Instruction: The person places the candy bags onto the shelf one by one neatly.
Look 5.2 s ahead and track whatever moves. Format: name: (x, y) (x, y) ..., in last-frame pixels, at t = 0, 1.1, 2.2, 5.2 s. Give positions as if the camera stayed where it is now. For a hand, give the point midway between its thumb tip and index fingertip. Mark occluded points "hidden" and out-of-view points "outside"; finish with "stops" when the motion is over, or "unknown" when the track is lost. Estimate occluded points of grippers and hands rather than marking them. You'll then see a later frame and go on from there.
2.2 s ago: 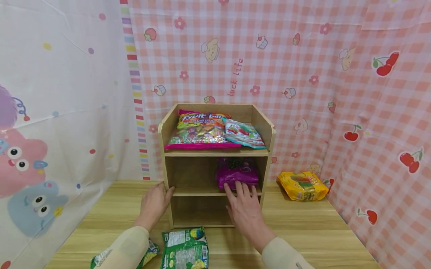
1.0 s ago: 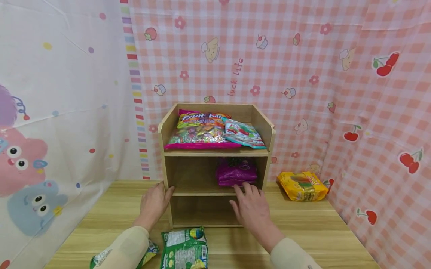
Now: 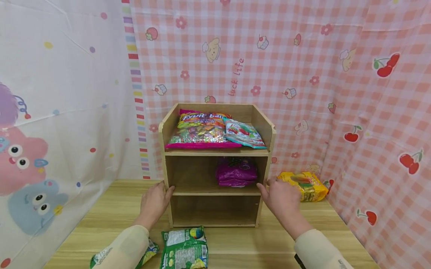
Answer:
green Fox's candy bag: (124, 258) (124, 258) (124, 258) (128, 225)
left hand: (171, 188) (171, 185) (171, 183) (130, 207)
right hand: (261, 183) (262, 172) stops

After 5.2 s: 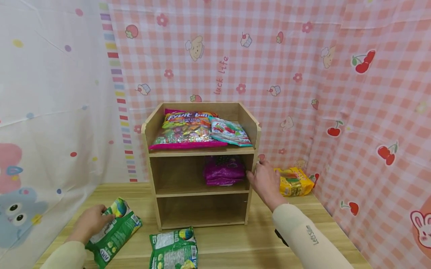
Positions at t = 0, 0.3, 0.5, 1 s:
green Fox's candy bag: (112, 232) (108, 227) (107, 225) (116, 211)
left hand: (115, 213) (109, 206) (107, 204) (116, 211)

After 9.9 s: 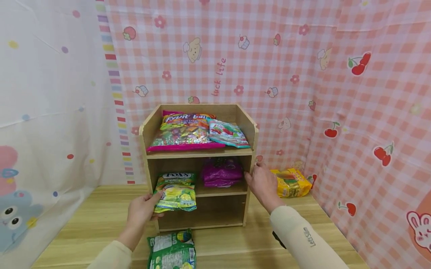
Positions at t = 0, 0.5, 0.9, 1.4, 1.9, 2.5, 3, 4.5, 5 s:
green Fox's candy bag: (176, 192) (176, 193) (176, 192) (176, 185) (176, 183) (176, 180) stops
left hand: (162, 192) (159, 192) (177, 206) (177, 194) (179, 199) (182, 198) (183, 197) (176, 234) (171, 236)

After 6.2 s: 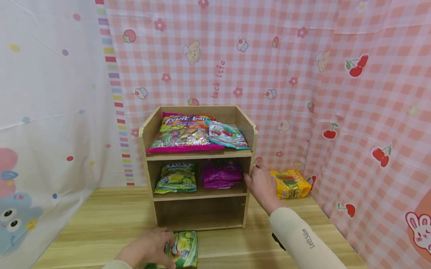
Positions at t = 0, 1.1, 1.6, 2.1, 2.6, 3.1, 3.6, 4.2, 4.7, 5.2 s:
green Fox's candy bag: hidden (175, 252) (172, 253) (169, 253) (169, 253) (168, 254) (169, 253) (169, 253) (170, 248) (181, 230)

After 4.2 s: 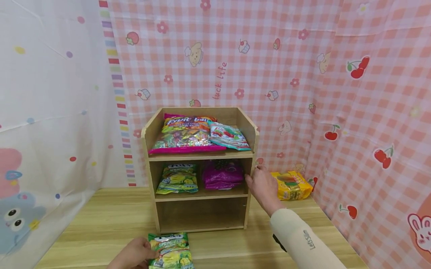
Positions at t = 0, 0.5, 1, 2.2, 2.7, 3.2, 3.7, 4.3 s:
green Fox's candy bag: (170, 253) (171, 248) (182, 231) (180, 231) (181, 227) (180, 222) stops
left hand: (155, 248) (162, 239) (171, 223) (182, 243) (180, 235) (177, 229) (187, 240) (187, 237)

